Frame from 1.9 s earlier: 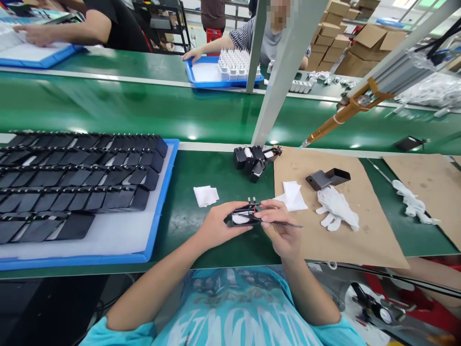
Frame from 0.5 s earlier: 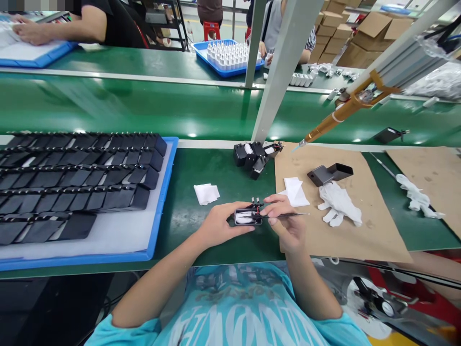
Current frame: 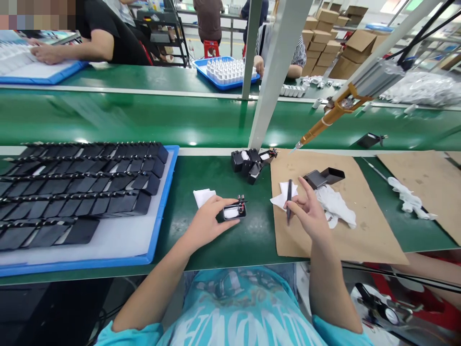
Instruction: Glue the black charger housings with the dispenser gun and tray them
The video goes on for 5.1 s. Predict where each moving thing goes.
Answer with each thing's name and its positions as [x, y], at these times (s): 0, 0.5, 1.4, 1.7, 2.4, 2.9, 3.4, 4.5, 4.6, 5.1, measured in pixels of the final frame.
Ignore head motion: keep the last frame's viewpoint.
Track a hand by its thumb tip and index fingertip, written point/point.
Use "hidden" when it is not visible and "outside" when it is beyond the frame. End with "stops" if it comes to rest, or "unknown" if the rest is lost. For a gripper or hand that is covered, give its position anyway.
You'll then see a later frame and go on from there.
black charger housing: [233, 210] [215, 221] [220, 224] [219, 226] [220, 225] [220, 227] [210, 219] [214, 225] [214, 224] [219, 224]
gold and silver glue dispenser gun: [346, 102] [346, 102] [336, 170] [325, 168] [320, 173] [316, 177] [324, 166] [334, 164] stops
black tweezers: [290, 201] [309, 223] stops
left hand: [236, 220]/[237, 202] [223, 225]/[225, 208] [224, 226]/[220, 214] [225, 228]/[219, 218] [227, 226]/[220, 217] [230, 226]/[221, 215] [220, 222]/[221, 208] [221, 221]/[218, 218] [222, 221]/[221, 216] [221, 226]/[225, 215]
right hand: [288, 202]/[292, 181] [320, 146]/[349, 123] [284, 196]/[273, 170] [273, 196]/[260, 179] [275, 208]/[255, 173] [270, 215]/[239, 184] [303, 194]/[267, 180] [310, 191]/[280, 181] [312, 191]/[281, 180] [313, 190]/[287, 185]

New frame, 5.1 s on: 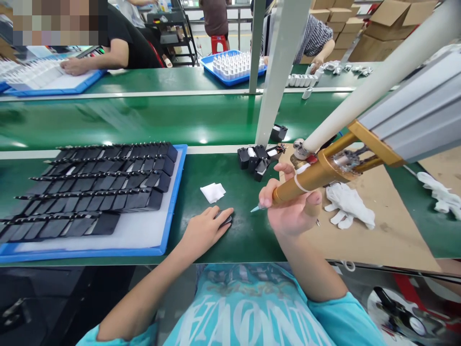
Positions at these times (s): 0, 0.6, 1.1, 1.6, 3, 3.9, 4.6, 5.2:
black charger housing: [225, 221] [206, 223] [125, 223] [117, 223] stops
black charger housing: [279, 133] [279, 133] [279, 133] [279, 133] [229, 241] [223, 232] [217, 237] [226, 230]
left hand: [228, 222]/[232, 212] [197, 208]/[215, 201] [137, 220]/[125, 210] [120, 206]/[108, 191] [236, 235]/[232, 208] [231, 228]/[226, 217] [232, 229]/[225, 221] [241, 225]/[233, 213]
right hand: [319, 189]/[291, 183] [320, 187]/[300, 166] [319, 191]/[301, 165] [312, 189]/[301, 170] [299, 190]/[299, 173] [280, 207]/[264, 176] [282, 209]/[264, 191] [273, 213]/[253, 185]

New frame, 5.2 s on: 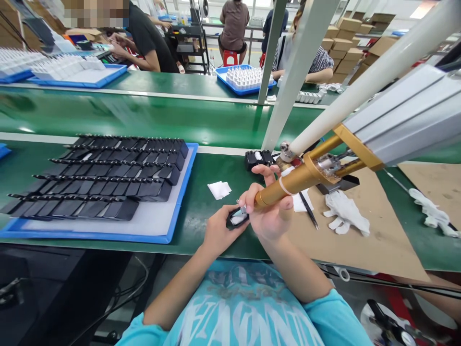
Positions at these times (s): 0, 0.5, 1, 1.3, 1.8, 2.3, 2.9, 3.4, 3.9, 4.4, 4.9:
black charger housing: [238, 217] [233, 206] [248, 191] [243, 181] [241, 173] [247, 183] [252, 193] stops
gold and silver glue dispenser gun: [329, 161] [330, 158] [366, 136] [361, 131] [360, 107] stops
black tweezers: [308, 210] [308, 210] [308, 210] [308, 210] [307, 206] [314, 187] [282, 201] stops
left hand: [246, 220]/[238, 209] [239, 212]/[232, 197] [246, 187]/[249, 193] [232, 184]/[245, 189] [233, 180]/[242, 185] [252, 201]/[249, 189] [258, 212]/[257, 196] stops
right hand: [287, 197]/[268, 176] [296, 199]/[278, 171] [305, 172]/[321, 157] [308, 175]/[328, 155] [304, 204]/[309, 204] [309, 194]/[310, 191] [273, 207]/[269, 203] [272, 208]/[268, 204] [272, 210]/[267, 206] [276, 210]/[272, 207] [281, 211]/[276, 208]

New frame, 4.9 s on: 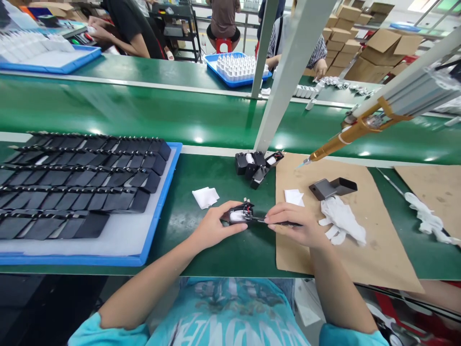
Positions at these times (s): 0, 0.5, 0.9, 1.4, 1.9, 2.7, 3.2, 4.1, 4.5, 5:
black charger housing: [238, 214] [236, 217] [215, 232] [218, 235] [218, 233] [142, 228] [100, 225] [105, 227] stops
black charger housing: [241, 162] [241, 162] [241, 162] [241, 162] [241, 162] [241, 162] [241, 162] [221, 225] [226, 225] [224, 222]
gold and silver glue dispenser gun: [371, 118] [371, 118] [371, 118] [371, 118] [371, 118] [371, 118] [371, 118] [371, 118] [371, 118] [356, 142]
black tweezers: [275, 222] [288, 205] [289, 199] [288, 201] [289, 200] [285, 200] [287, 205] [298, 225] stops
left hand: [246, 226]/[246, 206] [238, 227]/[241, 212] [221, 239]/[223, 217] [219, 240]/[232, 221] [225, 242]/[233, 231] [141, 229]/[126, 205] [110, 218]/[85, 204] [227, 235]/[222, 212] [222, 227]/[225, 217] [227, 231]/[223, 216]
right hand: [273, 227]/[267, 226] [288, 207]/[282, 203] [295, 201]/[283, 200] [295, 201]/[282, 202] [292, 201]/[282, 200] [288, 200]/[283, 201] [259, 188]/[255, 170] [228, 244]/[219, 205] unknown

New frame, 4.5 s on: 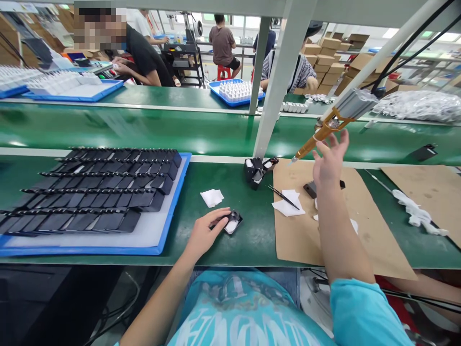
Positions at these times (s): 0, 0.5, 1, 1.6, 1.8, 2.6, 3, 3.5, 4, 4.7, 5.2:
black charger housing: [230, 223] [228, 221] [224, 224] [226, 227] [226, 226] [230, 224] [220, 222] [223, 224] [224, 225] [222, 222] [225, 215]
gold and silver glue dispenser gun: [331, 123] [321, 141] [301, 167] [302, 171] [301, 170] [294, 170] [313, 164] [323, 163] [326, 162] [336, 156] [336, 138]
left hand: [227, 220]/[230, 213] [232, 225]/[228, 212] [228, 229]/[226, 216] [230, 232]/[228, 217] [230, 231]/[227, 217] [233, 229]/[231, 215] [226, 225]/[226, 208] [224, 226]/[230, 210] [228, 224]/[232, 217] [221, 207]/[228, 206] [225, 201]/[231, 197]

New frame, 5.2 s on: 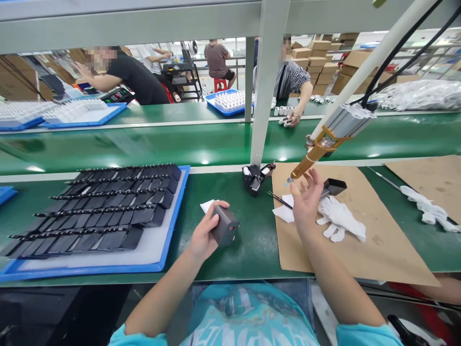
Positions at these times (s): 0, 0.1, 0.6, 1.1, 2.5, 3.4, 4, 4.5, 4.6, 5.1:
black charger housing: [225, 226] [227, 221] [225, 236] [231, 238] [241, 247] [237, 246] [230, 245] [228, 259] [228, 260] [222, 245]
gold and silver glue dispenser gun: [324, 142] [313, 126] stops
left hand: [221, 213]/[228, 208] [227, 217]/[228, 207] [228, 243]/[225, 216] [229, 226]/[235, 226] [208, 220]/[218, 219] [246, 253]/[235, 227] [241, 256]/[231, 227] [237, 260]/[227, 243] [236, 260]/[227, 246] [228, 247]/[219, 229]
right hand: [291, 185]/[309, 169] [283, 198]/[297, 182] [234, 247]/[224, 233] [239, 249]/[228, 236] [247, 260]/[234, 246] [246, 242]/[232, 245] [239, 241]/[227, 244] [235, 243]/[229, 241] [236, 243]/[229, 240] [226, 260]/[223, 243]

